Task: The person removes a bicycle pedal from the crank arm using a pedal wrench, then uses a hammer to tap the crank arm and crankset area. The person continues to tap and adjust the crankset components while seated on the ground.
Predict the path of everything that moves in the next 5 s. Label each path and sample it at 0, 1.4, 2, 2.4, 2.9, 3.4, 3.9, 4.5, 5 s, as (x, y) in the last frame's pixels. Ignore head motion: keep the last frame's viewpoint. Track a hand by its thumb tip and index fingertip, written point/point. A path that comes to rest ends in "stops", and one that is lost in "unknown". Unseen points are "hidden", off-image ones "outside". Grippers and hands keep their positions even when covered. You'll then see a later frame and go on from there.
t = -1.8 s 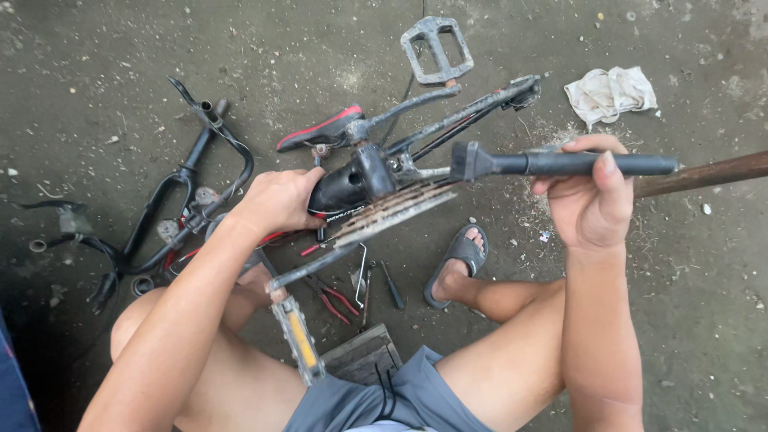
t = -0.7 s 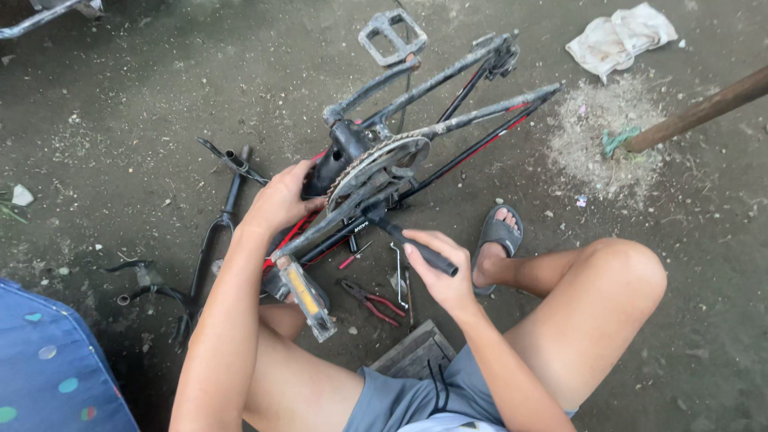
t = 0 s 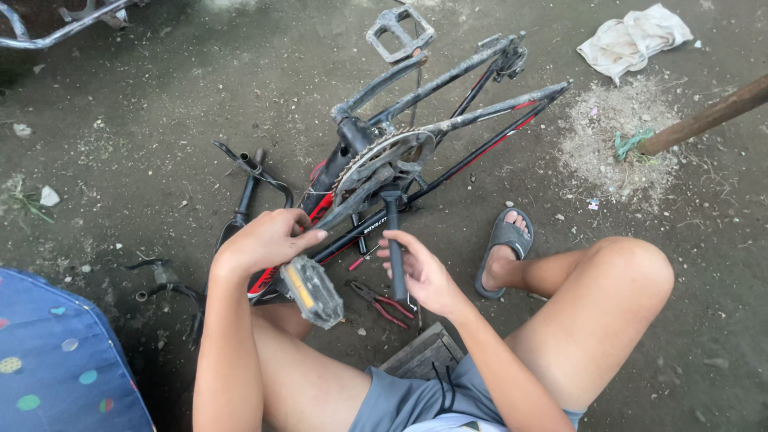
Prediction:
black-handled hammer: (394, 238) (390, 219) (396, 206) (386, 214) (394, 207) (389, 212) (389, 229) (379, 249) (355, 257)
left hand: (325, 237)/(307, 232) (316, 237)/(303, 235) stops
right hand: (392, 273)/(388, 236) (395, 233)/(403, 204) (390, 229)/(395, 201) (394, 228)/(399, 201) (390, 225)/(399, 197) (395, 227)/(395, 200) (387, 246)/(388, 221) (381, 252)/(380, 236) (358, 276)/(353, 251)

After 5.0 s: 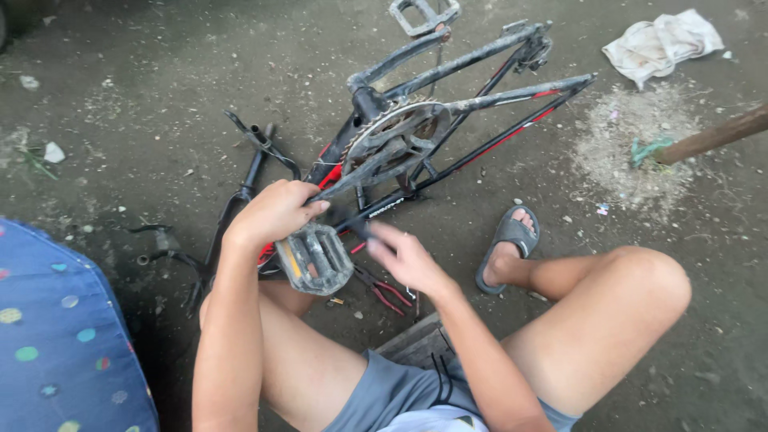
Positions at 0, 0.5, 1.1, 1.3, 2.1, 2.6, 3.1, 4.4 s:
black-handled hammer: (370, 235) (410, 204) (380, 207) (356, 244) (392, 194) (393, 185) (451, 147) (451, 183)
right hand: (372, 255)/(368, 229) (405, 224)/(408, 201) (378, 224)/(383, 201) (371, 238)/(373, 214) (398, 197)/(398, 180) (400, 190)/(392, 182) (460, 175)/(466, 158) (443, 203)/(447, 193)

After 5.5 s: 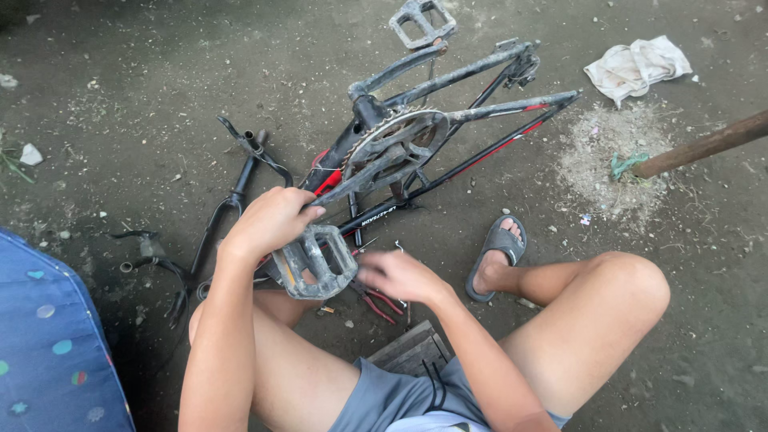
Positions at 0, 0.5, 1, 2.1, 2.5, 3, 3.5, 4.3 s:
black-handled hammer: (360, 260) (392, 210) (375, 222) (358, 186) (354, 216) (422, 152) (402, 190) (422, 159)
left hand: (320, 212)/(313, 210) (317, 214)/(308, 216) (313, 215)/(312, 210) (318, 211)/(303, 190) (326, 214)/(301, 188) (325, 216)/(315, 211) stops
right hand: (362, 262)/(363, 252) (390, 232)/(390, 235) (375, 229)/(371, 227) (366, 203)/(394, 206) (388, 219)/(399, 208) (411, 193)/(418, 184) (423, 187)/(431, 170) (418, 179)/(424, 166)

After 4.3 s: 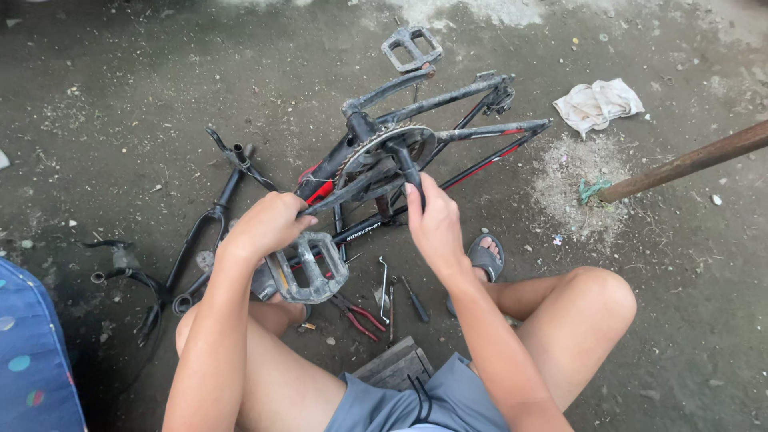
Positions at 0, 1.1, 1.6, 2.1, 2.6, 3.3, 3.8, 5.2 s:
black-handled hammer: (410, 173) (442, 190) (449, 182) (431, 172) (446, 185) (435, 188) (383, 213) (337, 292)
left hand: (313, 223)/(301, 219) (314, 221)/(304, 217) (313, 215)/(303, 213) (316, 220)/(306, 217) (312, 219)/(301, 218) (309, 216)/(299, 218) (311, 206)/(301, 209) (306, 207)/(297, 209)
right hand: (407, 191)/(413, 179) (436, 196)/(446, 176) (443, 188)/(452, 169) (414, 197)/(420, 192) (422, 200)/(420, 209) (433, 213)/(435, 223) (393, 222)/(384, 243) (336, 275)/(344, 283)

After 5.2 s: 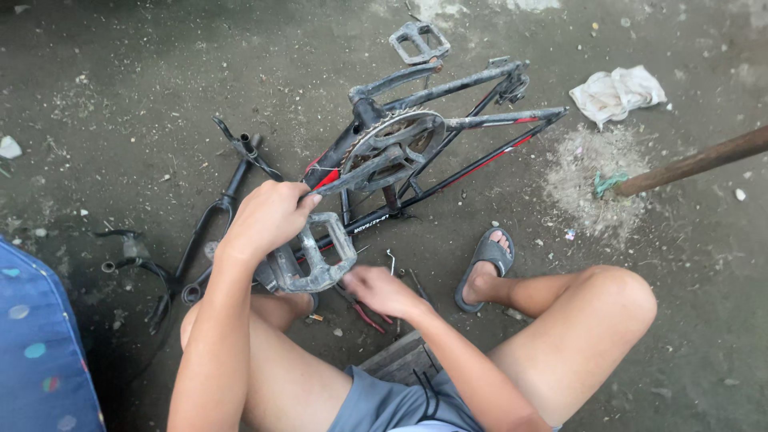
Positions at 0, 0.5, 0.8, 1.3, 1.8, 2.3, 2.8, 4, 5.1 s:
black-handled hammer: (344, 286) (431, 186) (403, 189) (427, 173) (427, 240) (427, 263) (426, 308) stops
black and red bicycle frame: (377, 143) (379, 145) (381, 147) (379, 146) (379, 139) (383, 155) (365, 156) (348, 167) (343, 161)
crankset with chainring and pedals: (392, 148) (394, 152) (397, 155) (393, 154) (393, 145) (399, 161) (376, 171) (411, 143) (421, 131)
left hand: (316, 198)/(306, 201) (317, 202)/(304, 209) (319, 203)/(306, 211) (316, 201)/(301, 209) (313, 196)/(303, 198) (318, 199)/(311, 194) (304, 195)/(299, 175) (301, 220)/(284, 190) (308, 214)/(286, 185)
right hand: (344, 269)/(351, 276) (430, 195)/(429, 192) (403, 198)/(415, 172) (416, 192)/(421, 172) (421, 244)/(421, 250) (344, 308)/(372, 260) (446, 196)/(438, 169) (374, 231)/(354, 195) (379, 210)/(392, 142)

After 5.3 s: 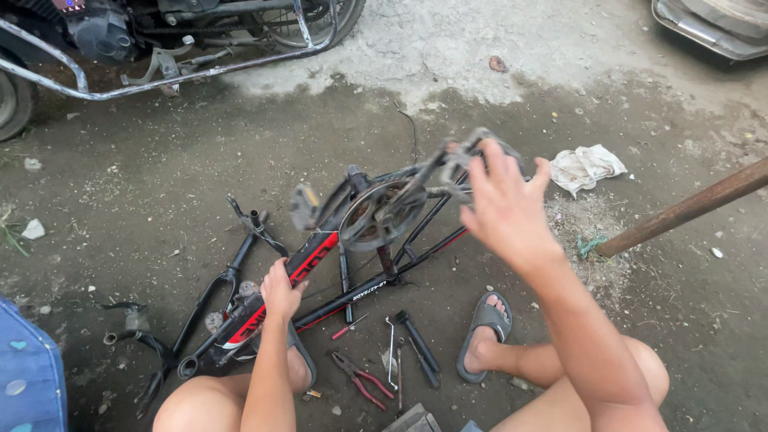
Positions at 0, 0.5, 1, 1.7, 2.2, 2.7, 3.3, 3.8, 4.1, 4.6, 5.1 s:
black and red bicycle frame: (366, 216) (364, 216) (365, 215) (370, 228) (369, 231) (367, 238) (364, 240) (369, 248) stops
crankset with chainring and pedals: (384, 214) (380, 214) (387, 215) (384, 236) (387, 230) (399, 235) (388, 243) (392, 252) (406, 251) (390, 258) (396, 253)
left hand: (306, 284)/(284, 258) (304, 284)/(284, 259) (300, 281)/(284, 259) (309, 293)/(291, 269) (306, 296)/(290, 274) (303, 299)/(291, 278) (302, 301)/(289, 281) (310, 309)/(296, 286) stops
right hand: (469, 211)/(467, 154) (394, 302)/(400, 264) (300, 306)/(319, 246) (349, 339)/(366, 287) (476, 215)/(472, 181) (322, 309)/(311, 285) (316, 353)/(329, 302) (442, 299)/(453, 257) (353, 344)/(333, 300) (382, 335)/(401, 287) (455, 307)/(411, 270)

